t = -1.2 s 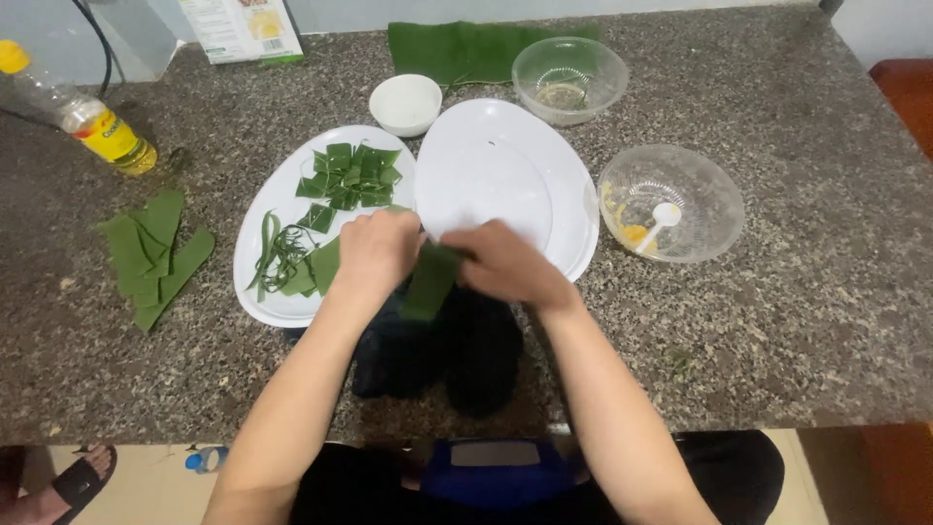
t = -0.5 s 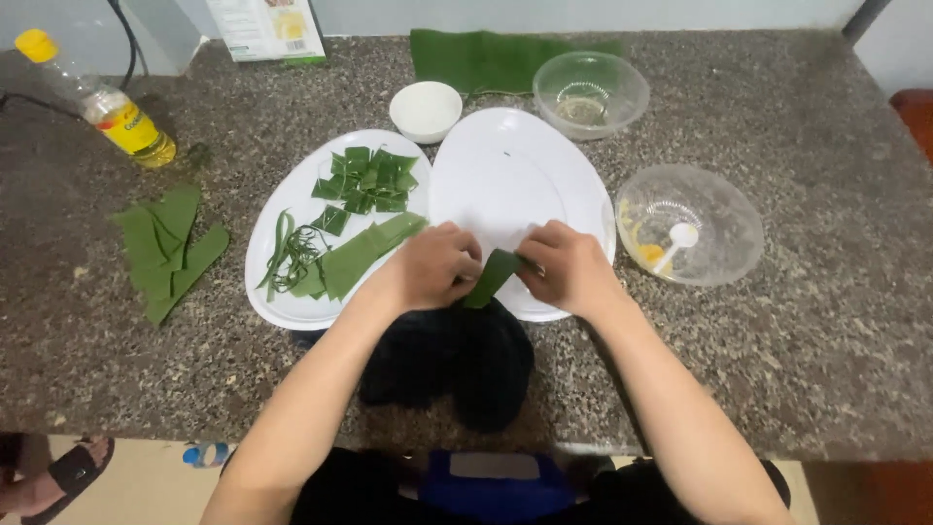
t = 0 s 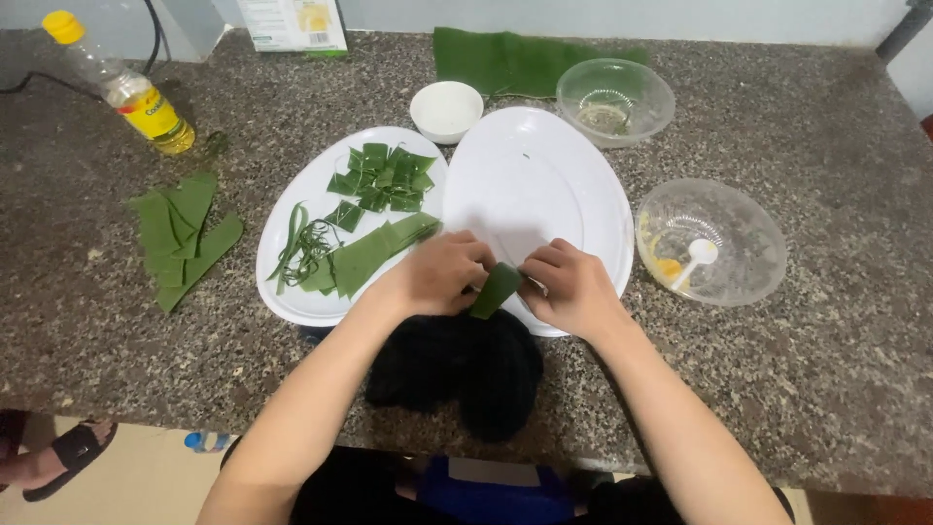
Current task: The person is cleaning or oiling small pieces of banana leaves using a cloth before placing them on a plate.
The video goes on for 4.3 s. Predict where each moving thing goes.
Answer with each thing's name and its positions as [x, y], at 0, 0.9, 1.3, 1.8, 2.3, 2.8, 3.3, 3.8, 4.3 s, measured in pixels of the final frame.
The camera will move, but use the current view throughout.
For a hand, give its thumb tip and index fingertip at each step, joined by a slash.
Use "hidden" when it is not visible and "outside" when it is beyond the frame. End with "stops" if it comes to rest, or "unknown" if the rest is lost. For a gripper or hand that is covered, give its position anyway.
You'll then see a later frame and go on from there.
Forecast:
dark green banana leaf strip: [497, 289] [499, 304] [518, 285] [528, 274] [488, 273] [193, 246] hidden hidden hidden
pile of banana leaf pieces: [181, 238] [181, 238] [181, 238] [181, 238] [181, 238] [181, 238] [223, 227] [249, 216] [241, 241]
left hand: [479, 294]/[472, 294] [476, 305]/[463, 313] [503, 297]/[488, 307] [522, 276]/[505, 269] [484, 259]/[486, 264] [157, 240]/[188, 243] [227, 231]/[223, 234] [272, 207]/[266, 227] [302, 201]/[273, 213]
right hand: [524, 280]/[529, 287] [529, 291]/[520, 285] [542, 282]/[525, 271] [536, 271]/[528, 268] [531, 275]/[524, 274] [511, 274]/[527, 283] stops

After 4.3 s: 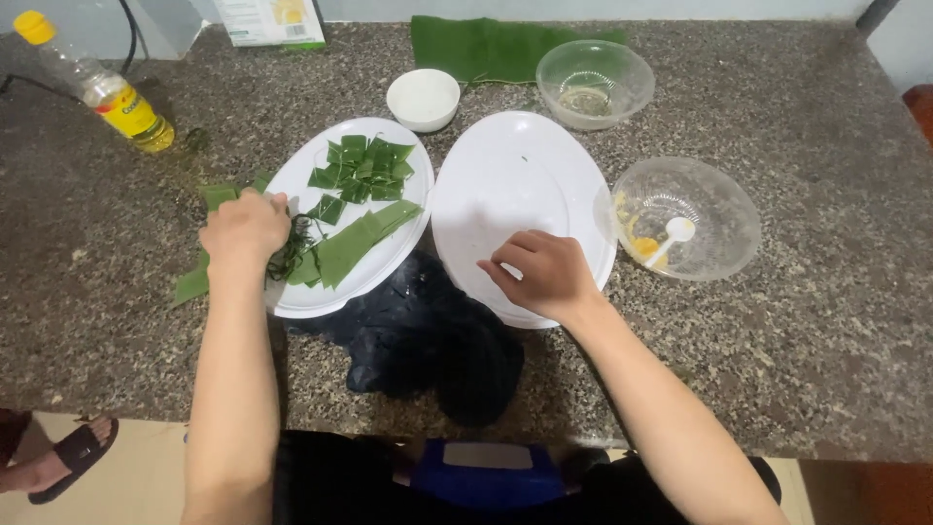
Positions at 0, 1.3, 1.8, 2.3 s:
left hand: [279, 193]/[252, 206] [388, 232]/[377, 233] [387, 233]/[377, 222] [387, 238]/[382, 224]

